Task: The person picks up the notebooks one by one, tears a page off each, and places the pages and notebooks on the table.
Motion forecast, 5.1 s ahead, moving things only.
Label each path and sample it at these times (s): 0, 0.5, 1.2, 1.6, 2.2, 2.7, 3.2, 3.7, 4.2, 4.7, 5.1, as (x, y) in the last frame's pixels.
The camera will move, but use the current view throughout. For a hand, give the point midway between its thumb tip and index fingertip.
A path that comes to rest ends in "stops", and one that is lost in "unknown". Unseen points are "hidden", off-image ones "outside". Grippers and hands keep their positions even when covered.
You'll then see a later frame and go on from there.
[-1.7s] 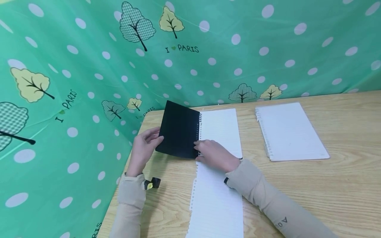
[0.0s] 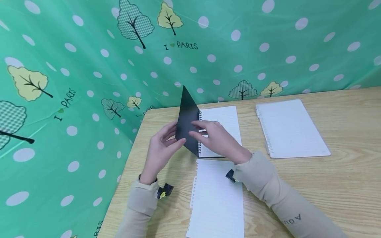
black-covered ring notebook: (208, 130) (214, 130) (218, 130) (219, 130) (217, 129) (218, 129) stops
left hand: (179, 130) (191, 135) (203, 140) (204, 141) (205, 145) (207, 147) (206, 149) (206, 150) (206, 151) (207, 150) (217, 145)
right hand: (188, 129) (189, 122) (201, 123) (207, 125) (219, 129) (227, 132) (234, 135) (238, 146) (238, 149) (239, 145) (240, 133)

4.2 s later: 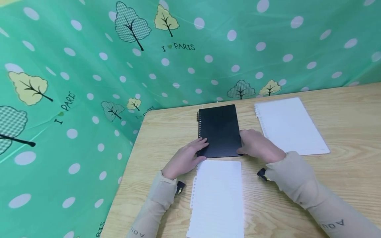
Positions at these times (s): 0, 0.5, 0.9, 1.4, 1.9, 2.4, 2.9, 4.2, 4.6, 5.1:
left hand: (205, 151) (206, 150) (216, 145) (236, 140) (270, 146) (288, 151) (283, 153) stops
right hand: (237, 148) (238, 145) (238, 132) (250, 120) (267, 111) (278, 103) (281, 108) (283, 104) (294, 95) (308, 106)

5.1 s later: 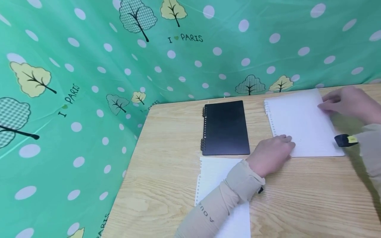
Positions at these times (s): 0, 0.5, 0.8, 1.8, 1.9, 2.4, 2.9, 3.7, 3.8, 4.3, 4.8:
white ring notebook with translucent cover: (302, 126) (303, 125) (303, 125) (302, 124) (302, 124) (301, 125) (298, 126) (297, 127) (297, 127) (290, 128) (285, 126)
left hand: (291, 154) (290, 154) (291, 153) (307, 142) (307, 140) (302, 133) (297, 126) (276, 108) (273, 106) (251, 103) (238, 110)
right hand: (323, 104) (327, 109) (329, 108) (317, 90) (315, 91) (302, 91) (291, 92) (272, 96) (269, 97) (255, 114) (249, 124)

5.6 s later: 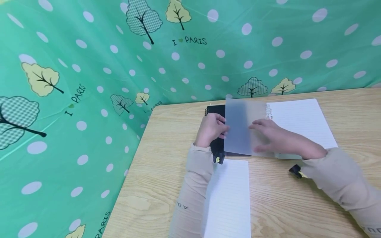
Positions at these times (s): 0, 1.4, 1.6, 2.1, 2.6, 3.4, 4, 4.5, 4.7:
left hand: (226, 125) (226, 131) (232, 129) (245, 125) (265, 131) unknown
right hand: (250, 138) (253, 142) (255, 138) (272, 120) (281, 114) (299, 110) (300, 106) (307, 96) (308, 95)

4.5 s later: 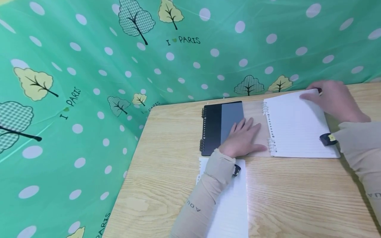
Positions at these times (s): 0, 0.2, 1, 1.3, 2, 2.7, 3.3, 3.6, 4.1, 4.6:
white lined notebook page: (300, 125) (300, 125) (300, 126) (300, 127) (297, 127) (297, 128) (297, 128) (296, 128) (294, 129) (294, 131)
right hand: (304, 93) (304, 92) (293, 103) (288, 110) (278, 125) (274, 127) (272, 127) (274, 129) (274, 133) (275, 136)

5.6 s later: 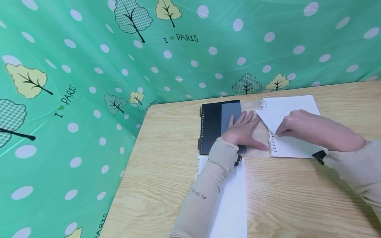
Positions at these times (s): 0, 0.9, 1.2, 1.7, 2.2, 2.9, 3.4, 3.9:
white lined notebook page: (292, 132) (289, 136) (290, 139) (291, 140) (289, 157) (289, 167) (289, 168) (292, 178)
right hand: (278, 140) (274, 150) (279, 156) (283, 159) (277, 189) (274, 205) (277, 209) (279, 227)

